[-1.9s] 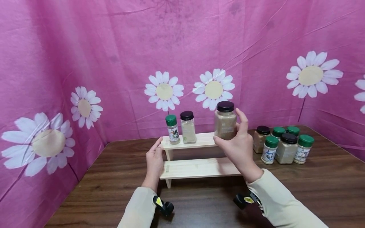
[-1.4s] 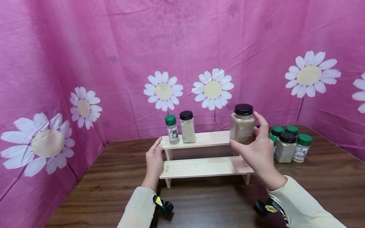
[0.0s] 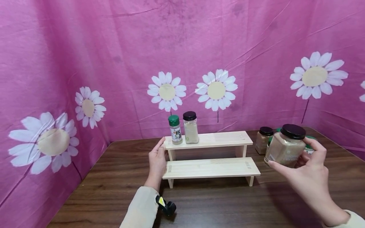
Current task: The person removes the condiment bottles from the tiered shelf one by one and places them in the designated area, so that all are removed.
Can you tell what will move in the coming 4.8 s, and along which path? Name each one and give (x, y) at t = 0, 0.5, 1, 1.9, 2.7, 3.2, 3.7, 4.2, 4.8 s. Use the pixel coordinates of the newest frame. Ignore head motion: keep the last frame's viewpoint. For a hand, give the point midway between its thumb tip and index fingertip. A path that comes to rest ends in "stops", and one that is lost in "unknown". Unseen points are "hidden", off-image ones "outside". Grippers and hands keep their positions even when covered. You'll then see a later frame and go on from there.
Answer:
black-lidded jar of brown spice: (286, 148) (288, 156) (291, 160) (290, 165) stops
right hand: (295, 153) (297, 161) (293, 167) (295, 170) (296, 167) (300, 128) (261, 119) (236, 115) (210, 124)

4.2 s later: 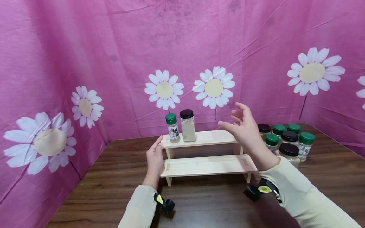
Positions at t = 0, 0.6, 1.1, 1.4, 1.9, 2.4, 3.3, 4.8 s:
black-lidded jar of pale powder: (188, 125) (188, 125) (188, 125) (188, 125) (188, 125) (189, 124) (192, 123) (239, 124)
right hand: (233, 112) (207, 122) (197, 125) (194, 125) (190, 124) (189, 123) (195, 123) (242, 122)

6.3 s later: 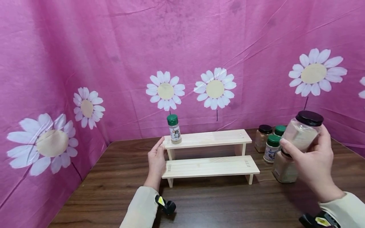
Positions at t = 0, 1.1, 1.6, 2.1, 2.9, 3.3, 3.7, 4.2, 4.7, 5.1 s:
black-lidded jar of pale powder: (301, 134) (329, 144) (324, 151) (319, 155) (313, 162) stops
right hand: (302, 131) (327, 143) (320, 151) (317, 157) (314, 166) (311, 166) (309, 165) (328, 143) (303, 120) (272, 115)

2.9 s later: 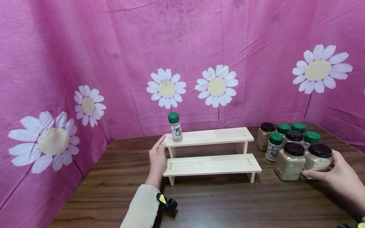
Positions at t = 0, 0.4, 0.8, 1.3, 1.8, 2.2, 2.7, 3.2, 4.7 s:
right hand: (317, 165) (315, 165) (312, 164) (332, 142) (307, 119) (275, 113) (241, 115) (202, 123) (179, 129)

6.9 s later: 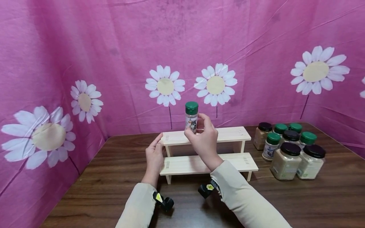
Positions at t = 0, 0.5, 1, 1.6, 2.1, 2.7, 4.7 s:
green-capped shaker with white label: (191, 118) (206, 115) (225, 113) (252, 113) (273, 116) (305, 121) hidden
right hand: (196, 122) (210, 119) (229, 118) (257, 118) (279, 119) (309, 126) unknown

